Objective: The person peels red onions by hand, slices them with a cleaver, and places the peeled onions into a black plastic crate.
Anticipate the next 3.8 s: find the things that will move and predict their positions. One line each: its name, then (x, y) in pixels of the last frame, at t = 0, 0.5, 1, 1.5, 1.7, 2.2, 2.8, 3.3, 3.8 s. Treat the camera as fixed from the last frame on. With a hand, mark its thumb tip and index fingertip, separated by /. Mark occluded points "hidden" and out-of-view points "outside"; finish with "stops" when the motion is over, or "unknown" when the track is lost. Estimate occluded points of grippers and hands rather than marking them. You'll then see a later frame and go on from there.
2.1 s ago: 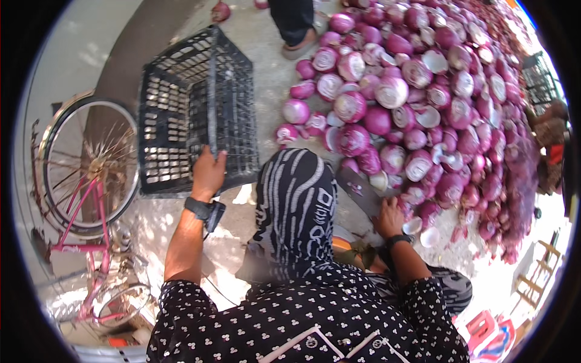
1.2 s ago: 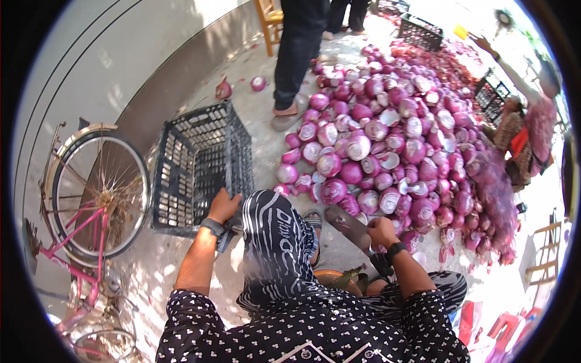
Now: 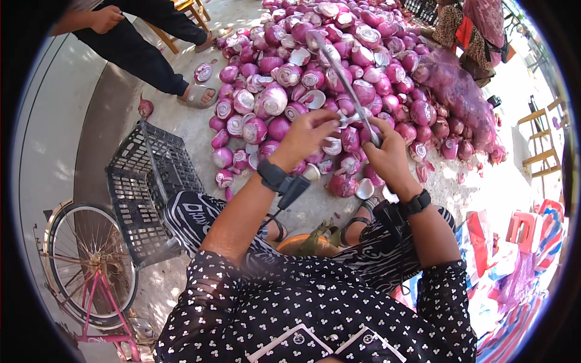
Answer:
steel cleaver: (343, 82) (351, 95) (334, 97) (345, 73) (363, 59) (350, 83) (354, 82) (346, 84) (338, 95)
large peeled red onion: hidden hidden hidden (318, 149) (310, 135) (318, 144) (325, 142) (337, 144) (317, 126)
left hand: (336, 120)/(344, 113) (299, 179)/(300, 157) (291, 180)/(292, 168) (326, 155)/(318, 137) (310, 140)/(310, 117) (310, 146)/(316, 122) (321, 147)/(321, 123) (327, 148)/(334, 122) (296, 124)/(320, 112)
right hand: (361, 141)/(367, 121) (356, 146)/(355, 142) (342, 150)/(340, 146) (354, 135)/(353, 116) (368, 132)/(373, 108) (359, 137)/(358, 123) (357, 141)/(355, 126) (361, 147)/(364, 133) (365, 158)/(367, 135)

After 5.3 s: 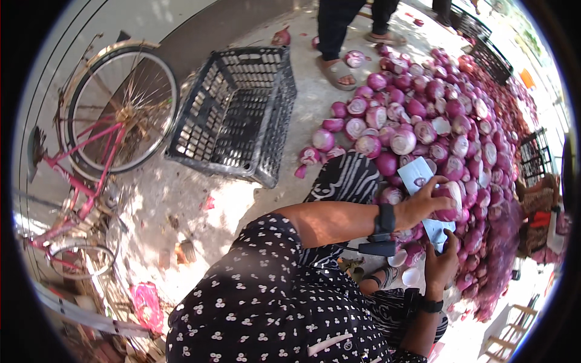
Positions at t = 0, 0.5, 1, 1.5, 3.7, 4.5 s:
steel cleaver: (425, 195) (428, 194) (440, 209) (465, 193) (402, 216) (409, 213)
large peeled red onion: (446, 201) (445, 175) (434, 151) (425, 155) (433, 199) (425, 192)
left hand: (451, 204)/(450, 184) (453, 186)/(443, 158) (444, 164)/(425, 133) (427, 155)/(419, 138) (427, 207)/(432, 183) (417, 208)/(424, 179)
right hand: (433, 245)/(448, 230) (435, 241)/(448, 225) (444, 251)/(456, 238) (455, 246)/(469, 233) (433, 257)/(449, 237) (429, 259)/(443, 236)

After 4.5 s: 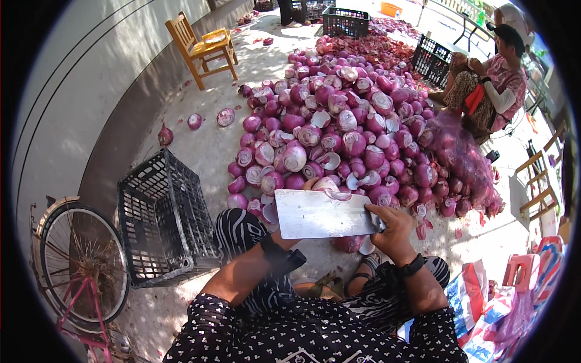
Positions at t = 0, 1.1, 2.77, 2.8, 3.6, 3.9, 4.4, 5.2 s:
steel cleaver: (323, 214) (318, 215) (336, 175) (331, 175) (332, 148) (330, 148) (327, 150) (326, 150)
large peeled red onion: (325, 188) (320, 180) (334, 210) (331, 210) (308, 180) (305, 178) (301, 180) (306, 183)
left hand: (326, 206)/(318, 178) (322, 221)/(316, 181) (322, 225)/(329, 188) (320, 226)/(328, 190) (280, 180)/(309, 169) (279, 178)/(308, 170) (275, 180)/(299, 168) (279, 189)/(302, 176)
right hand: (374, 232)/(368, 208) (366, 227)/(365, 203) (356, 217)/(358, 202) (352, 217)/(354, 203) (336, 199)/(335, 190) (333, 198)/(333, 189) (330, 201)/(332, 191) (335, 202)/(334, 187)

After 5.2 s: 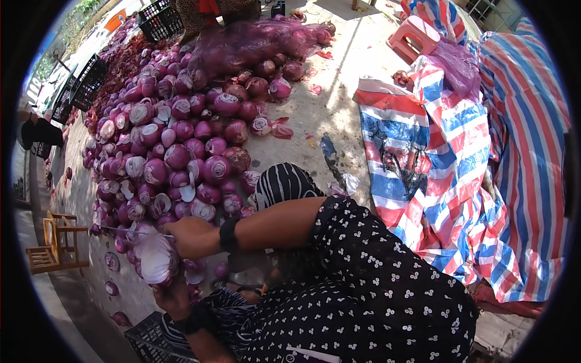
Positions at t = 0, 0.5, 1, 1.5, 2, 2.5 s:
steel cleaver: (132, 231) (142, 227) (145, 228) (146, 221) (157, 199) (161, 217)
large peeled red onion: (157, 259) (172, 255) (172, 257) (174, 254) (163, 236) (156, 239)
left hand: (152, 290)/(152, 257) (172, 281)/(164, 245) (172, 280)/(161, 243) (172, 274)/(164, 237) (164, 252)/(154, 218) (148, 251)/(146, 220)
right hand: (180, 243)/(170, 233) (189, 237)/(180, 228) (192, 236)/(183, 225) (198, 229)/(187, 220) (204, 199)/(210, 199) (204, 212)/(216, 213)

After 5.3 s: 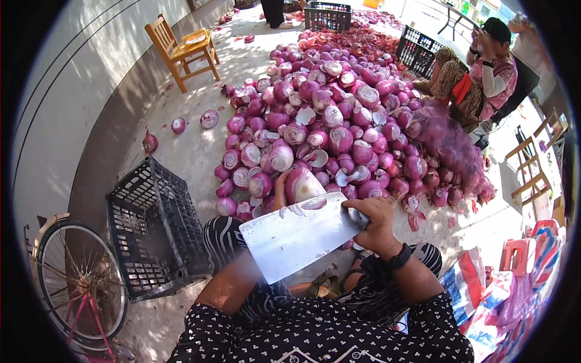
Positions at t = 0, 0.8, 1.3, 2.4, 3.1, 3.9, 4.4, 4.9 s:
steel cleaver: (298, 236) (295, 233) (296, 217) (296, 211) (302, 204) (298, 222) (296, 221) (296, 229)
left hand: (316, 204)/(291, 170) (312, 203)/(294, 177) (301, 206)/(291, 178) (305, 218)/(299, 188) (306, 219)/(301, 191) unknown
right hand: (351, 225)/(347, 206) (349, 227)/(343, 202) (345, 215)/(347, 193) (341, 221)/(345, 194) (350, 216)/(347, 193) (351, 222)/(347, 197) (343, 220)/(344, 199) (345, 221)/(347, 200)

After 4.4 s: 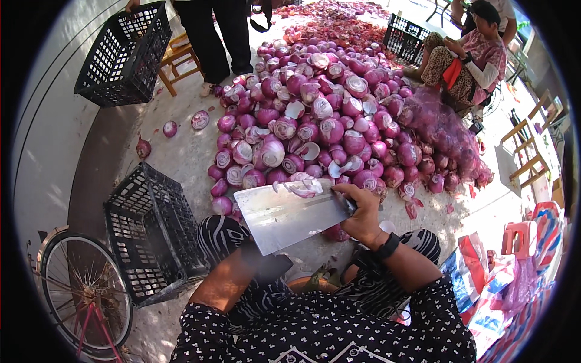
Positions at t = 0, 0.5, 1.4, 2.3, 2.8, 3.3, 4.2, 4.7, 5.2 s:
steel cleaver: (289, 215) (289, 223) (295, 195) (288, 206) (296, 198) (283, 220) (283, 229) (305, 176) (303, 159)
large peeled red onion: hidden hidden hidden (290, 171) (289, 170) (287, 183) (291, 183) (298, 201) (283, 178)
right hand: (336, 211)/(336, 189) (338, 212)/(338, 191) (346, 204)/(343, 185) (345, 206)/(340, 183) (347, 202)/(343, 183) (340, 202)/(335, 185) (337, 213)/(338, 193) (350, 192)/(348, 177) (342, 191)/(343, 180)

